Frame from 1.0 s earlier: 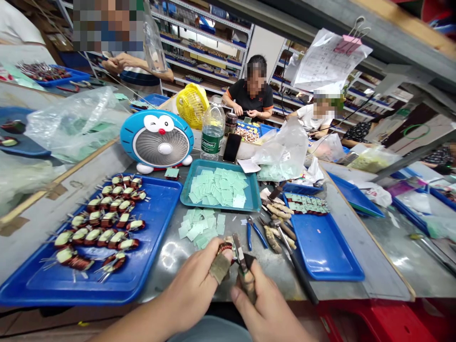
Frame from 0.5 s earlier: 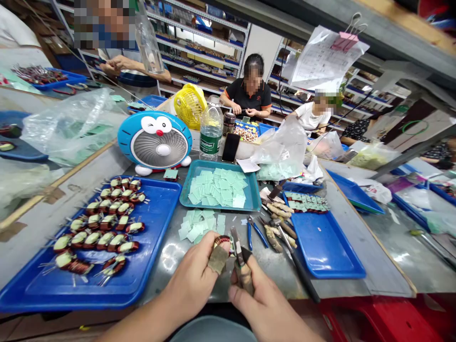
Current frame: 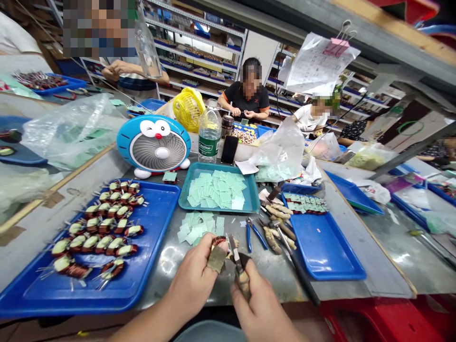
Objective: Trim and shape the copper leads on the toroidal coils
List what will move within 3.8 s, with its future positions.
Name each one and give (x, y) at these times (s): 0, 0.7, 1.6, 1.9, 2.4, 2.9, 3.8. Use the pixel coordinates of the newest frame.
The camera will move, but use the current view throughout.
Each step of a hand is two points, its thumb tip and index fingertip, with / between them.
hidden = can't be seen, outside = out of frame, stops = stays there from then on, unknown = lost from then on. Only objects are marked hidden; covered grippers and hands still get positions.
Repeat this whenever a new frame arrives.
copper-wound toroidal coil: (220, 246) (227, 245) (230, 252) (230, 255) (227, 252) (223, 248) (211, 226)
pliers with tape-wrapped handles: (239, 266) (251, 265) (246, 265) (246, 270) (244, 270) (241, 268) (260, 268)
left hand: (227, 246)/(223, 259) (230, 257)/(224, 236) (235, 259)/(235, 262) (236, 265)/(235, 269) (230, 256)/(228, 270) (229, 250)/(223, 266) (208, 220)/(219, 232)
right hand: (235, 288)/(234, 284) (242, 287)/(239, 265) (239, 289)/(239, 281) (240, 300)/(239, 289) (234, 302)/(233, 288) (235, 294)/(233, 281) (249, 282)/(249, 270)

